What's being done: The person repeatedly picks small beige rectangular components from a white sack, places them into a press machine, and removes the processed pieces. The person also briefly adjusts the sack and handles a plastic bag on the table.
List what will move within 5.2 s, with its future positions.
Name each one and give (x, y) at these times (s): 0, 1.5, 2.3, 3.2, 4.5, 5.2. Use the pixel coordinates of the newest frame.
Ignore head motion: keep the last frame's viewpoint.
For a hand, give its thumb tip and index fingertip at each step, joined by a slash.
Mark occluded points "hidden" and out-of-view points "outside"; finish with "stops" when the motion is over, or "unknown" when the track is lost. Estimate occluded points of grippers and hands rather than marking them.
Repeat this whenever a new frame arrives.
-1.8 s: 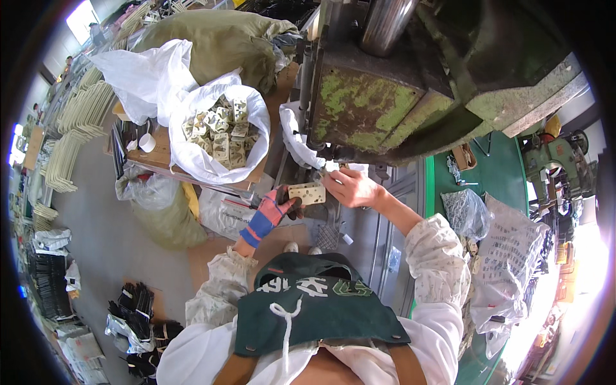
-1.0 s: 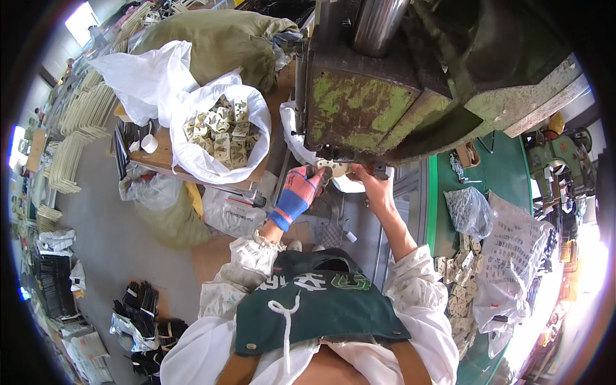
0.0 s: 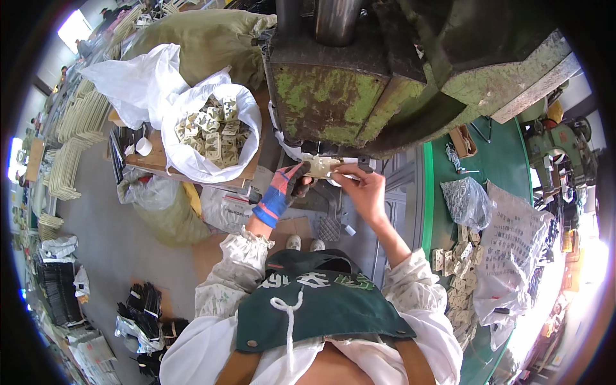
beige perforated metal plate: (322, 167) (325, 168) (301, 202) (288, 178) (308, 181) (274, 164)
left hand: (304, 164)/(309, 175) (300, 178)/(310, 167) (288, 201)/(285, 205) (269, 188)/(273, 176) (287, 195)/(297, 198) (262, 178)/(268, 184)
right hand: (339, 177)/(338, 170) (340, 170)/(338, 169) (350, 156)/(349, 153) (350, 158)/(349, 152) (311, 196)/(310, 193) (315, 170)/(316, 175)

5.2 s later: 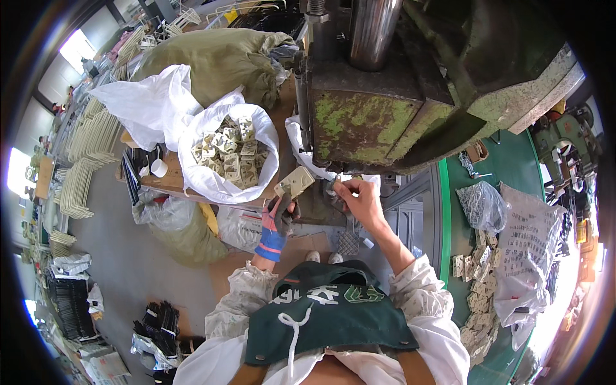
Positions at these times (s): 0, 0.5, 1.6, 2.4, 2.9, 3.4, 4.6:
beige perforated metal plate: (295, 183) (319, 180) (329, 184) (329, 183) (327, 181) (328, 182) (333, 179)
left hand: (284, 197)/(290, 203) (307, 188)/(307, 199) (311, 187)/(315, 191) (314, 188)/(316, 192) (312, 188)/(313, 190) (310, 183)/(312, 186) (317, 181)/(318, 185)
right hand: (336, 187)/(337, 192) (334, 188)/(336, 196) (354, 190)/(353, 181) (352, 182)/(354, 180) (340, 187)/(348, 184) (336, 187)/(342, 188) (346, 182)/(352, 185)

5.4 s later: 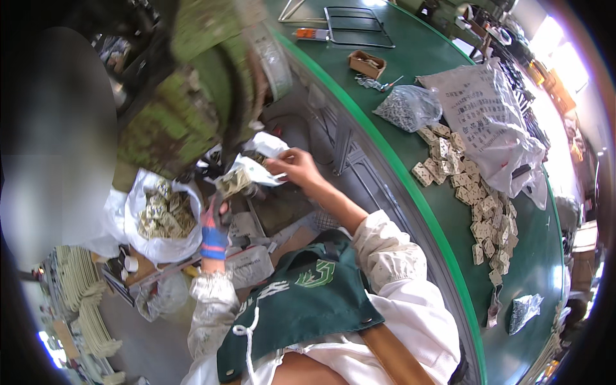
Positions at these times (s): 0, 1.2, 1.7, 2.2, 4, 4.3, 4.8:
left hand: (216, 197)/(226, 200) (391, 102)/(385, 100) (400, 95)/(395, 97) (398, 91)/(398, 86) unknown
right hand: (275, 160)/(281, 160) (393, 127)/(386, 113) (385, 115)/(385, 106) (398, 94)/(393, 94) unknown

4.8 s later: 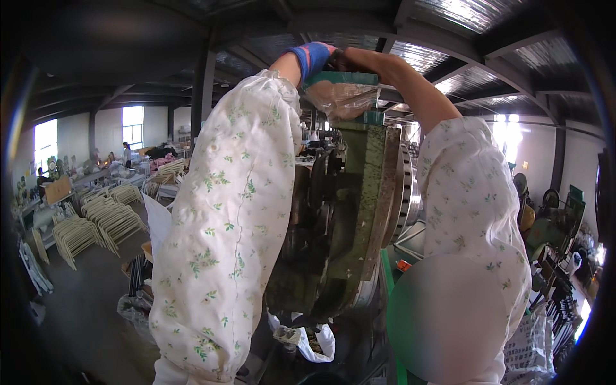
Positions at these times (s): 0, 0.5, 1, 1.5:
clear plastic bag of rivets: hidden (448, 335) (443, 346) (440, 348)
left hand: (338, 48)/(338, 49) (469, 288)/(468, 272) (437, 331)/(438, 334) (444, 351)/(447, 351)
right hand: (343, 68)/(339, 72) (483, 221)/(479, 218) (428, 350)/(426, 349) (434, 357)/(431, 350)

